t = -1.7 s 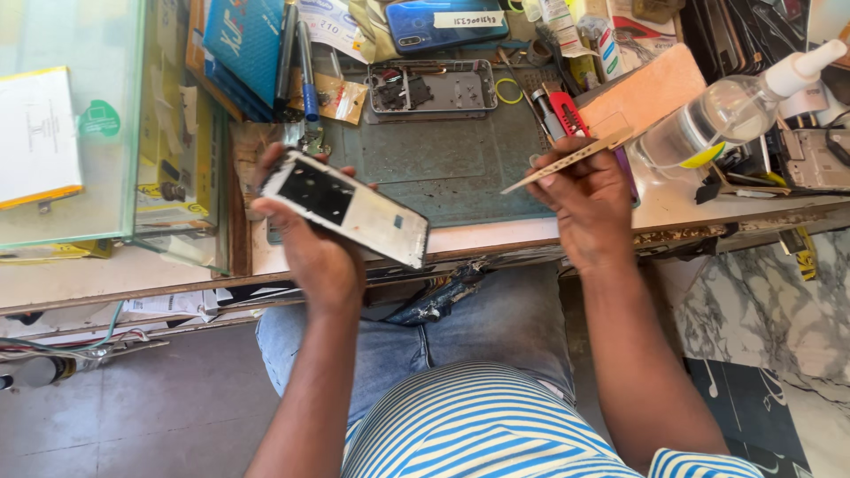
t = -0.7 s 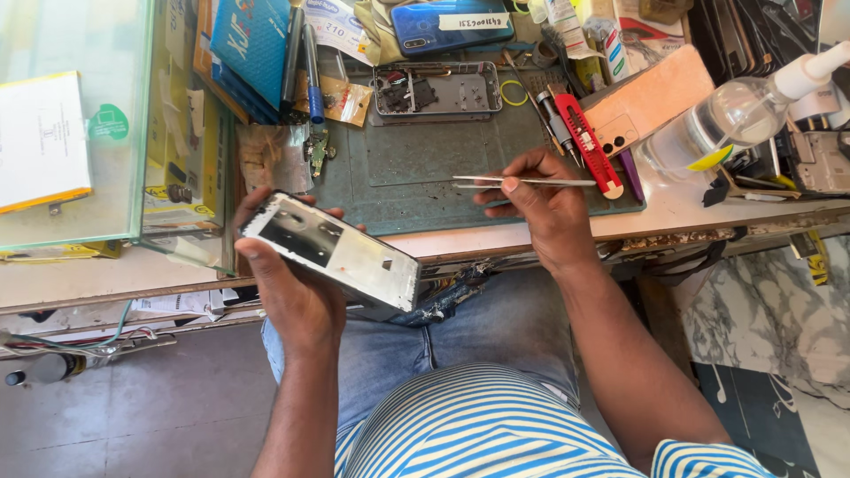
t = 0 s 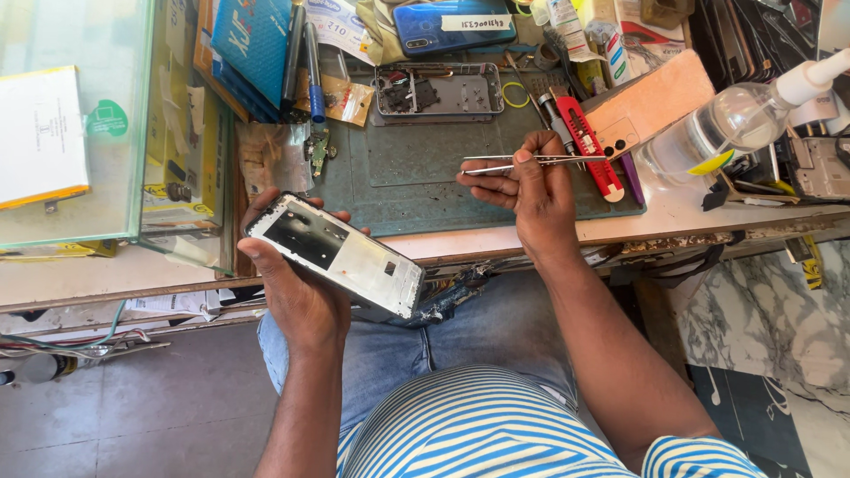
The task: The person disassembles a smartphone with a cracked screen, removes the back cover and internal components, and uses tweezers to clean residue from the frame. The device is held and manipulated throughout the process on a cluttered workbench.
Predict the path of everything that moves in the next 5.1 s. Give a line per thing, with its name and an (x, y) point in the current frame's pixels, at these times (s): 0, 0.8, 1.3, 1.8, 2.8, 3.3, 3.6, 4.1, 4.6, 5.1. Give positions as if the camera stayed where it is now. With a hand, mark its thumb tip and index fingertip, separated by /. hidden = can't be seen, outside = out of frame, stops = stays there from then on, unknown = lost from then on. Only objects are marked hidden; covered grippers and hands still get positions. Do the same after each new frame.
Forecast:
metal tweezers: (534, 162) (531, 147) (541, 142) (531, 160) (508, 202) (503, 202) (501, 211) (497, 207) (469, 210) (451, 192)
left hand: (242, 251)/(270, 194) (238, 252)/(272, 194) (240, 250)/(275, 192) (239, 245)/(275, 187) (235, 239)/(274, 181) stops
right hand: (526, 145)/(521, 152) (497, 150)/(513, 146) (475, 173)/(493, 144) (473, 164)/(469, 158) (505, 210)/(492, 196) (491, 207)/(495, 197) (489, 217)/(492, 208) (489, 212)/(490, 204) (460, 218)/(462, 209) (443, 197)/(447, 188)

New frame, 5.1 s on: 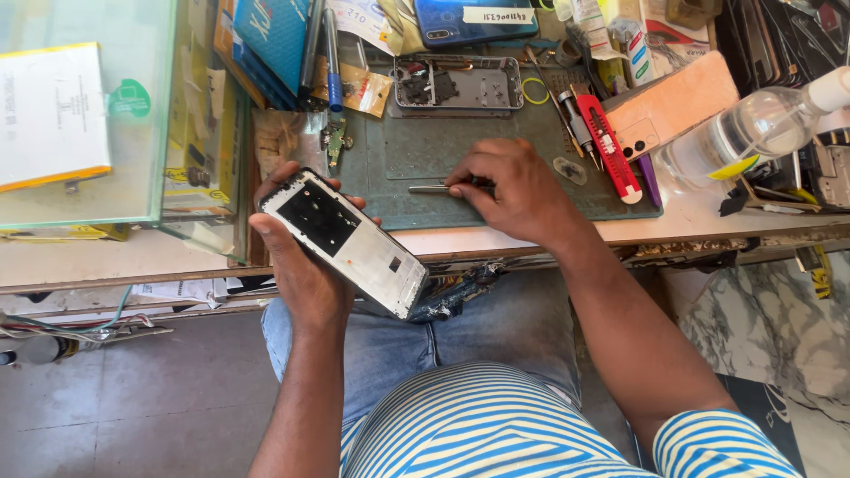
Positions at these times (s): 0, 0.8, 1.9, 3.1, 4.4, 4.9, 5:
black and silver smartphone frame: (344, 243) (348, 237) (377, 228) (400, 239) stops
metal tweezers: (464, 187) (466, 196) (539, 161) (536, 210) (536, 217) (532, 224) (526, 226)
left hand: (253, 226)/(290, 169) (260, 223)/(288, 167) (350, 263)/(310, 172) (376, 255)/(321, 173) (383, 263)/(324, 175) (381, 260)/(321, 174) (378, 255)/(319, 170)
right hand: (455, 192)/(459, 183) (462, 206)/(463, 198) (513, 188)/(523, 162) (491, 218)/(492, 212) (487, 221)/(492, 217) (482, 222)/(485, 216) (478, 225)/(482, 215)

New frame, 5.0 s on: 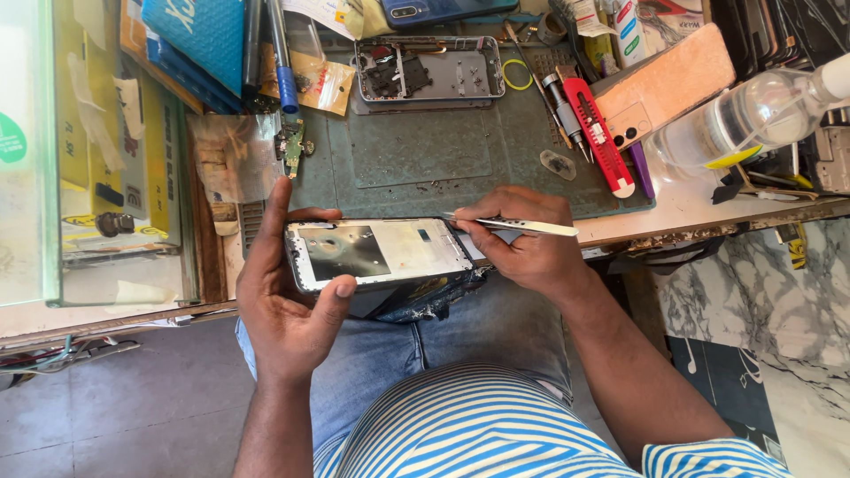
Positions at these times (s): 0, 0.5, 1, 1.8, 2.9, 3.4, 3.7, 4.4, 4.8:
black and silver smartphone frame: (379, 254) (379, 257) (375, 244) (383, 235) (387, 252) stops
metal tweezers: (513, 224) (520, 207) (506, 212) (515, 213) (517, 210) (532, 206) (528, 207) (472, 206) (448, 203)
left hand: (354, 276)/(278, 180) (363, 288)/(280, 186) (340, 255)/(274, 174) (337, 248)/(301, 205) (348, 286)/(311, 229) (348, 284)/(313, 227) (347, 285)/(312, 229) (348, 282)/(316, 226) (351, 281)/(319, 225)
right hand: (461, 226)/(465, 215) (468, 219)/(472, 215) (455, 221)/(454, 207) (476, 224)/(463, 210) (477, 227)/(464, 214) (487, 219)/(480, 210) (486, 221)/(475, 209) (433, 228)/(419, 214) (410, 227)/(396, 212)

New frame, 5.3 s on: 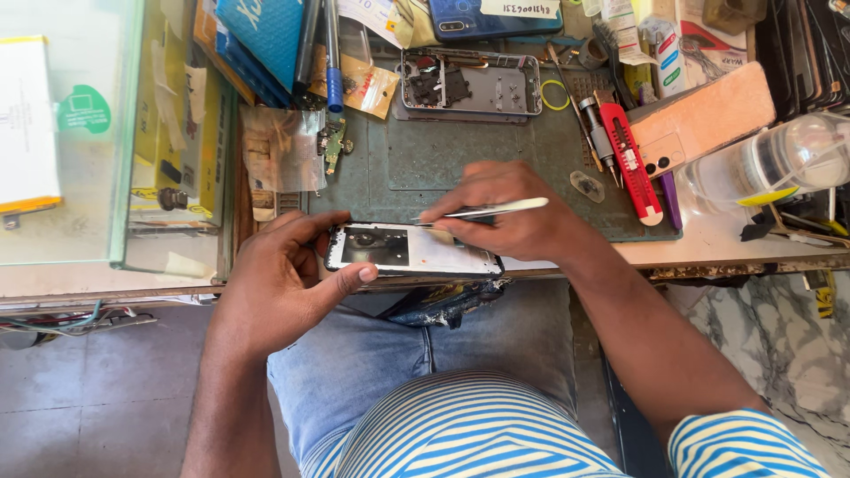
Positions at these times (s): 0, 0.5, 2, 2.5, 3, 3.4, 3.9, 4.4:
metal tweezers: (481, 211) (423, 202) (396, 180) (396, 180) (399, 184) (426, 179) (428, 179) (453, 178)
left hand: (373, 277)/(345, 220) (377, 274)/(347, 215) (390, 276)/(338, 246) (393, 278)/(340, 243) (397, 280)/(339, 243) (396, 275)/(340, 240) stops
right hand: (441, 231)/(429, 216) (391, 225)/(378, 212) (357, 211)/(350, 202) (355, 210)/(347, 204) (360, 214)/(357, 206) (388, 210)/(386, 203) (399, 213)/(397, 204) (420, 214)/(421, 199)

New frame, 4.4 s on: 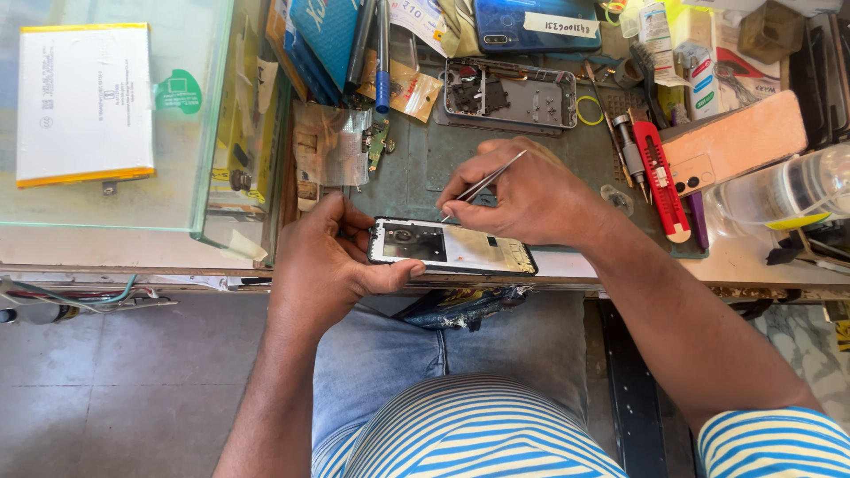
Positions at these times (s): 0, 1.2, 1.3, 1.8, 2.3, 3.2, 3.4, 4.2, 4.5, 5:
metal tweezers: (483, 185) (429, 177) (428, 176) (445, 176) (430, 171) (478, 176) (468, 172) (402, 184) (402, 198) (398, 202)
right hand: (449, 217)/(450, 203) (392, 206)/(387, 196) (390, 205)/(390, 196) (419, 208)/(420, 197) (399, 205)/(401, 193) (449, 210)/(448, 197) (434, 208)/(435, 196) (407, 189)/(388, 178) (406, 214)/(400, 205) (411, 212)/(405, 197)

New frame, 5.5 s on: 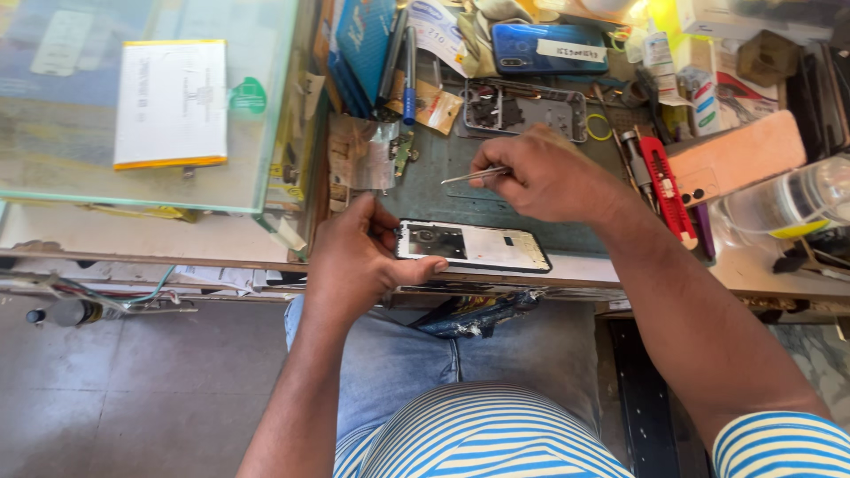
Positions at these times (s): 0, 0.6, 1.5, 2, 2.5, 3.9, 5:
black and silver smartphone frame: (473, 248) (467, 247) (462, 245) (463, 247) (462, 247) (507, 317) (513, 308)
metal tweezers: (487, 173) (521, 167) (618, 150) (609, 164) (544, 283) (653, 249) (536, 257)
left hand: (446, 270)/(390, 236) (439, 269)/(387, 234) (428, 268)/(386, 231) (426, 270)/(388, 236) (424, 269)/(391, 239) (479, 327)/(468, 241) (494, 316)/(466, 237)
right hand: (486, 180)/(478, 174) (497, 191)/(510, 174) (582, 151)/(576, 135) (558, 188)/(555, 179) (519, 293)/(510, 268) (672, 239)/(603, 233) (494, 271)/(498, 257)

